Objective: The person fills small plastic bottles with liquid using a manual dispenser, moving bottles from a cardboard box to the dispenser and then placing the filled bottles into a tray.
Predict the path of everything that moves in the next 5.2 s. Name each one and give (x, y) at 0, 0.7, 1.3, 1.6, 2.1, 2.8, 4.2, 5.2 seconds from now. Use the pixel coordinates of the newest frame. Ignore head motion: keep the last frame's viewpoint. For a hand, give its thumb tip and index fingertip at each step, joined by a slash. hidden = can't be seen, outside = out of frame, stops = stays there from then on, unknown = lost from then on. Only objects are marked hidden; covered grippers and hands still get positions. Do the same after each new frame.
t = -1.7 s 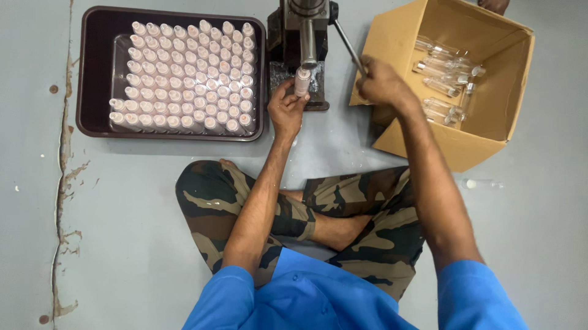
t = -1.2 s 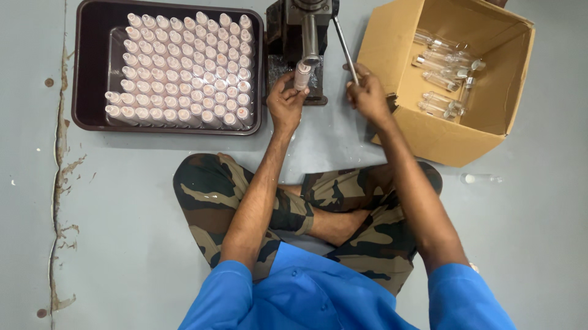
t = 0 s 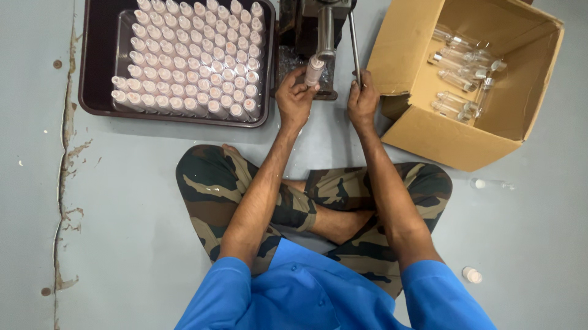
small clear plastic bottle: (314, 71) (312, 86) (251, 55) (85, 38) (118, 71) stops
small clear plastic bottle: (456, 101) (456, 101) (456, 101) (456, 101) (456, 101) (456, 101) hidden (305, 86)
left hand: (317, 87)/(306, 67) (317, 94)/(308, 77) (249, 68)/(249, 41) (111, 45)/(95, 31) (122, 83)/(125, 77) (85, 54)/(122, 78) (307, 110)/(315, 104) (310, 92)/(305, 73)
right hand: (356, 81)/(357, 73) (326, 142)/(328, 134) (319, 151)/(322, 148) (317, 151)/(320, 148) (315, 154)/(320, 152) (315, 156)/(319, 152) (448, 110)/(446, 94) (334, 101)/(354, 75)

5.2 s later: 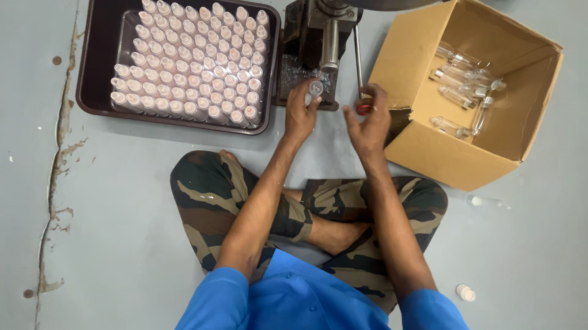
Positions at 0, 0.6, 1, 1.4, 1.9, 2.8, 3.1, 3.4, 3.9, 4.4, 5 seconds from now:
metal dispenser lever with red knob: (359, 64) (361, 64) (362, 63) (370, 59) (361, 65) (377, 53) (387, 27) (367, 63) (361, 67) (359, 64) (386, 44)
left hand: (319, 98)/(315, 79) (323, 92)/(315, 70) (326, 93)/(315, 73) (326, 87)/(316, 63) (328, 90)/(319, 67) stops
right hand: (343, 109)/(366, 85) (361, 103)/(375, 73) (365, 100)/(370, 70) (374, 90)/(380, 59) (363, 99)/(360, 75) (389, 84)/(385, 54) (410, 39)/(415, 44) (377, 101)/(375, 68) (365, 104)/(367, 78) (359, 105)/(364, 79) (401, 66)/(393, 44)

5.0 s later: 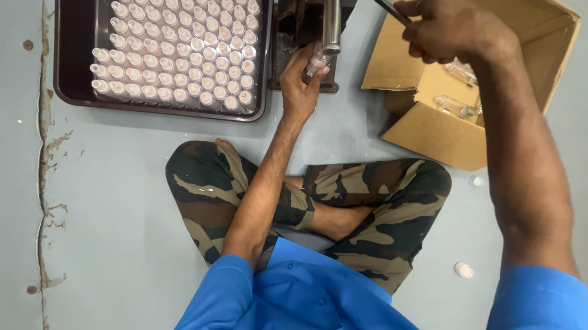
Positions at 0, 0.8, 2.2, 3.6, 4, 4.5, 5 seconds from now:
metal dispenser lever with red knob: (392, 11) (360, 33) (361, 32) (372, 27) (380, 21) (365, 37) (364, 35)
right hand: (411, 39)/(402, 11) (362, 82)/(368, 48) (367, 81)/(369, 49) (388, 70)/(382, 32) (395, 49)/(387, 23) (371, 76)/(373, 45) (370, 79)/(372, 46)

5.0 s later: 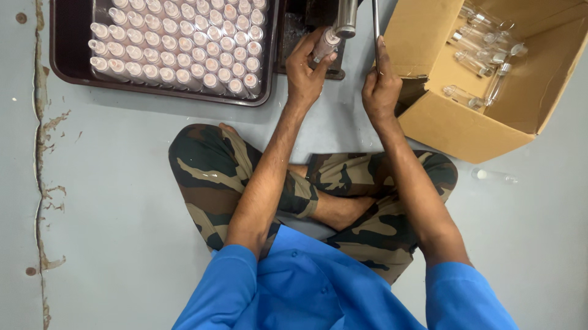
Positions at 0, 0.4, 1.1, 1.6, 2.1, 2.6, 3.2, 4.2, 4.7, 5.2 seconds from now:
small clear plastic bottle: (325, 45) (326, 46) (300, 50) outside (100, 19) (91, 13) stops
small clear plastic bottle: (472, 63) (472, 63) hidden hidden hidden hidden hidden (321, 48) stops
metal dispenser lever with red knob: (376, 25) (376, 27) (375, 20) (371, 24) (372, 27) (371, 30) (371, 30) (371, 30) outside (386, 8)
left hand: (334, 55)/(326, 28) (335, 56)/(327, 29) (304, 67)/(298, 35) (81, 1)/outside (99, 2)/(112, 11) (148, 12)/outside (352, 111)/(353, 85) (332, 61)/(327, 38) (329, 58)/(322, 30) (329, 55)/(321, 27)
right hand: (378, 71)/(383, 37) (378, 74)/(383, 38) (371, 73)/(381, 38) (371, 76)/(378, 39) (372, 72)/(381, 35) (447, 46)/(451, 24) (454, 53)/(458, 40) (361, 106)/(382, 86) (428, 19)/(416, 2) (394, 48)/(395, 16)

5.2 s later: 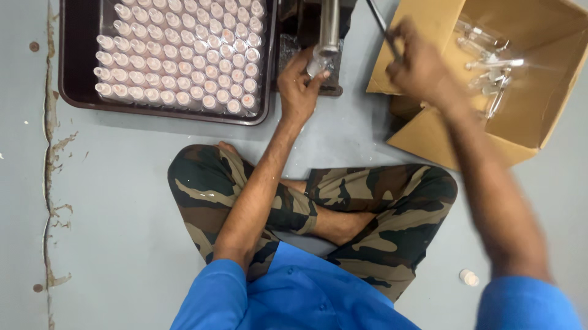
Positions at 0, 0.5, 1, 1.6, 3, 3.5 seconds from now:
metal dispenser lever with red knob: (381, 25) (368, 42) (369, 29) (383, 17) hidden (371, 39)
right hand: (391, 63)/(390, 32) (369, 90)/(372, 65) (377, 85)/(376, 59) (400, 52)/(398, 26) (421, 22)/(415, 18) (374, 79)/(378, 50)

